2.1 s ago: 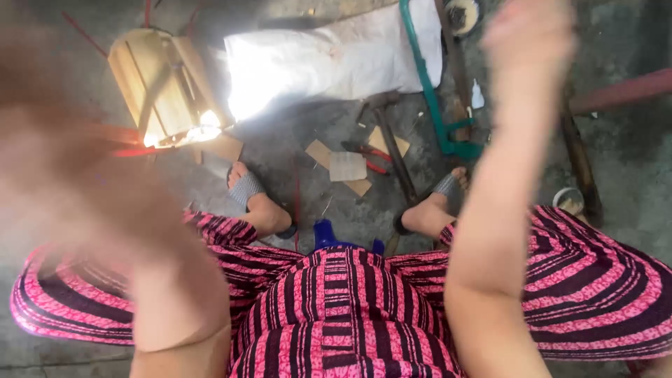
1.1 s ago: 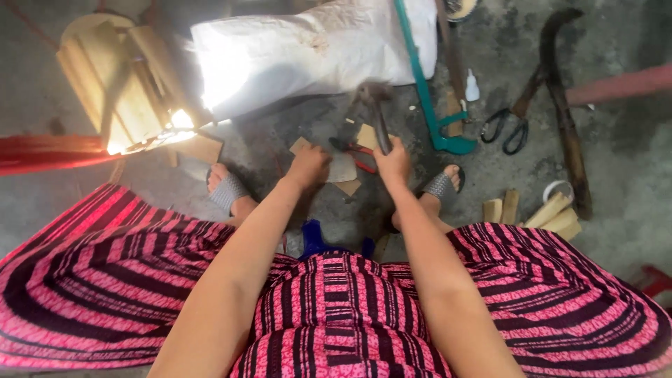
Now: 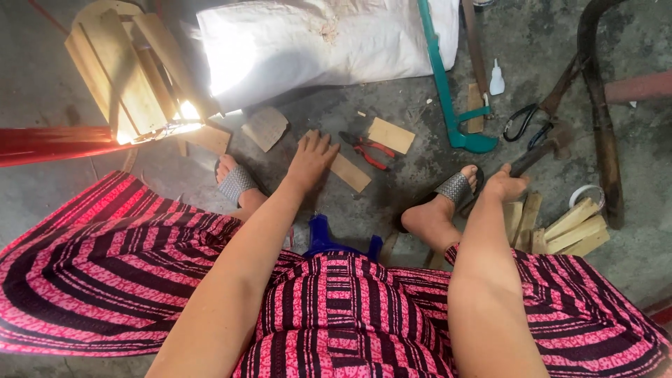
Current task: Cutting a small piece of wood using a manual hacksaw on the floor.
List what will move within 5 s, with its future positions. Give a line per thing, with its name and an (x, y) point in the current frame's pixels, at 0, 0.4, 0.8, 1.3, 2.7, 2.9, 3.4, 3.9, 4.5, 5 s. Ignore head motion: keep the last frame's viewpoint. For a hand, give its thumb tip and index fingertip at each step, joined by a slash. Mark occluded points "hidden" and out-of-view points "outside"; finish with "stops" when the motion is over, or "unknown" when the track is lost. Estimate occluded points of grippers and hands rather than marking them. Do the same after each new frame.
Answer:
green hacksaw: (443, 71) (443, 71) (443, 71) (443, 71) (487, 42) (506, 3) (343, 39) (323, 48) (330, 51) (321, 34)
small pale wood piece: (391, 135) (391, 135) (384, 137) (360, 92) (314, 31) (314, 30) (317, 30) (316, 39) stops
claw hammer: (528, 161) (507, 172) stops
left hand: (324, 172)/(336, 147) (324, 170)/(325, 156) (336, 165)/(338, 155) (353, 113)/(354, 111) (323, 59)/(313, 24) (320, 56)/(311, 23) (319, 63)/(310, 28) (316, 50)/(308, 24) (319, 56)/(310, 32) (320, 63)/(311, 40)
right hand: (507, 164)/(526, 178) (462, 128)/(475, 115) (393, 148)/(406, 125) (355, 102)/(361, 98) (499, 113)/(485, 113) (474, 128)/(482, 120) (363, 133)/(366, 139) (345, 137)/(352, 142) (353, 148)/(361, 153) (347, 124)/(355, 137)

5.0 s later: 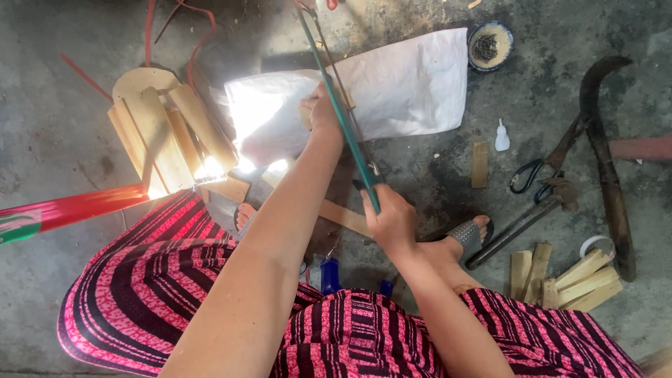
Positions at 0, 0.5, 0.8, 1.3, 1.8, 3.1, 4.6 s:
green hacksaw: (339, 108) (342, 112) (338, 105) (328, 81) (324, 78) (334, 102) (361, 107)
left hand: (336, 116)/(328, 95) (328, 120)/(324, 97) (331, 117)/(323, 96) (330, 113)/(324, 95) (339, 103)/(327, 88) (337, 109)/(323, 93) (327, 96)/(322, 96)
right hand: (362, 193)/(370, 203) (366, 196)/(373, 208) (357, 191)/(366, 207) (350, 166)/(360, 184) (346, 164)/(356, 176) (353, 192)/(364, 201) (387, 202)/(385, 211)

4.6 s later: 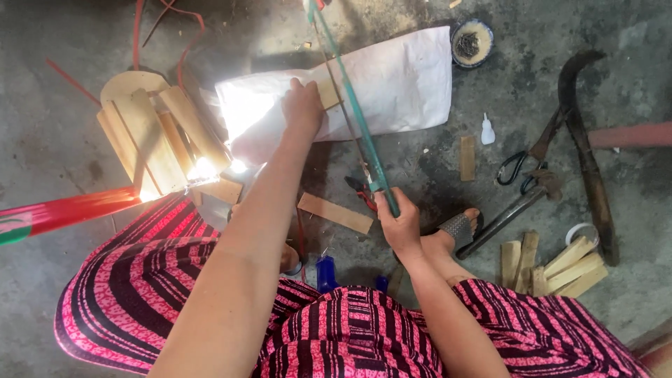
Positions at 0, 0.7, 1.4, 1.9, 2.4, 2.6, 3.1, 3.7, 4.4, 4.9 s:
green hacksaw: (351, 103) (327, 110) (321, 83) (318, 113) (328, 116) (326, 118) (311, 98) (315, 101) (309, 82) (309, 92)
left hand: (316, 95)/(312, 96) (310, 76)/(306, 71) (307, 79)/(301, 66) (308, 83)/(302, 70) (307, 87)/(299, 72) (314, 83)/(300, 72) (306, 85)/(299, 69) (308, 82)/(305, 68) stops
right hand: (379, 195)/(377, 205) (360, 207)/(366, 216) (341, 168)/(346, 177) (348, 207)/(354, 210) (355, 212)/(360, 213) (351, 216)/(356, 220) (339, 194)/(343, 196) (332, 199)/(339, 199) (328, 172)/(334, 171) (331, 184)/(342, 193)

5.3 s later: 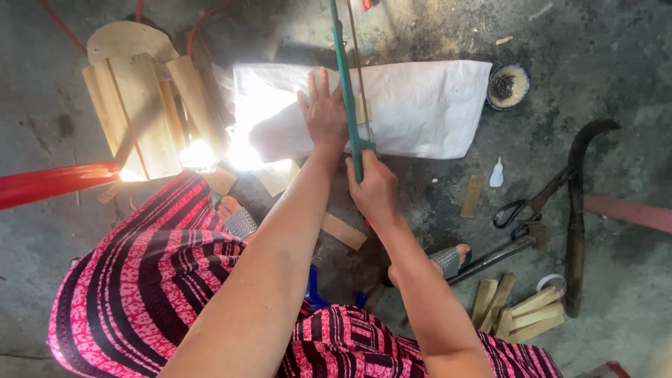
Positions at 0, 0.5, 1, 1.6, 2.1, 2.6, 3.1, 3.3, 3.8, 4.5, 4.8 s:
green hacksaw: (349, 79) (354, 80) (362, 135) (363, 143) (359, 145) (351, 128) (350, 112) (349, 112) (353, 113) (364, 139) (358, 118)
left hand: (350, 94)/(347, 78) (348, 88)/(349, 75) (345, 84)/(346, 76) (343, 98)/(340, 79) (339, 93)/(331, 73) (342, 90)/(332, 71) (345, 95)/(332, 75) (342, 96)/(334, 76) (345, 97)/(335, 77) (347, 95)/(341, 78) (346, 98)/(340, 79)
right hand: (348, 163)/(357, 173) (355, 160)/(359, 166) (366, 242)/(369, 245) (376, 249)/(383, 254) (368, 254)/(369, 257) (364, 237)/(369, 245) (358, 208)/(366, 213) (358, 211)/(362, 214) (358, 206)/(366, 214) (375, 241)/(377, 246) (365, 209)/(372, 218)

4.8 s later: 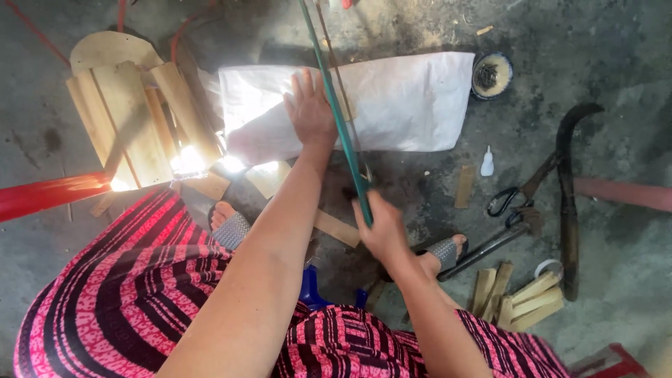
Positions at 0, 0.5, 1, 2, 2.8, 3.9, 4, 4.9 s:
green hacksaw: (338, 110) (338, 105) (340, 108) (344, 118) (333, 87) (387, 112) (391, 119) (359, 136)
left hand: (326, 92)/(319, 72) (330, 89)/(319, 72) (326, 88)/(321, 72) (329, 86)/(322, 71) (327, 91)/(320, 71) (335, 94)/(329, 75) (338, 93)/(332, 77) (321, 116)/(326, 117)
right hand: (352, 205)/(361, 213) (353, 200)/(361, 209) (353, 202)/(361, 212) (362, 221)/(369, 228) (346, 174)/(352, 188) (390, 214)/(387, 221) (390, 231)/(387, 235) (365, 239)/(365, 241)

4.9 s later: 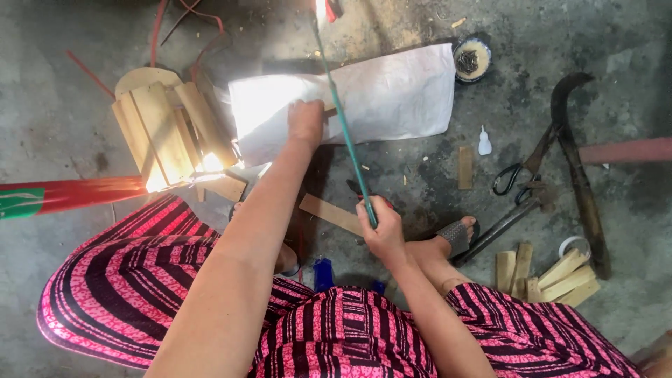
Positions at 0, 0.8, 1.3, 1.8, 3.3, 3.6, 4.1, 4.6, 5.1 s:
green hacksaw: (340, 113) (329, 95) (333, 107) (338, 114) (331, 96) (349, 103) (327, 103) (333, 106) (344, 116)
left hand: (316, 114)/(321, 115) (312, 109)/(315, 107) (311, 109)/(313, 109) (314, 108)/(315, 107) (315, 107)/(312, 105) (322, 106)/(319, 106) (315, 98)/(310, 110) (326, 102)/(315, 108) (322, 99)/(318, 110)
right hand: (357, 206)/(358, 209) (342, 177)/(347, 181) (337, 193)/(349, 200) (345, 203)/(354, 208) (346, 175)/(354, 177) (364, 174)/(364, 179) (348, 182)/(354, 185) (350, 190)/(356, 193) (360, 205)/(365, 209)

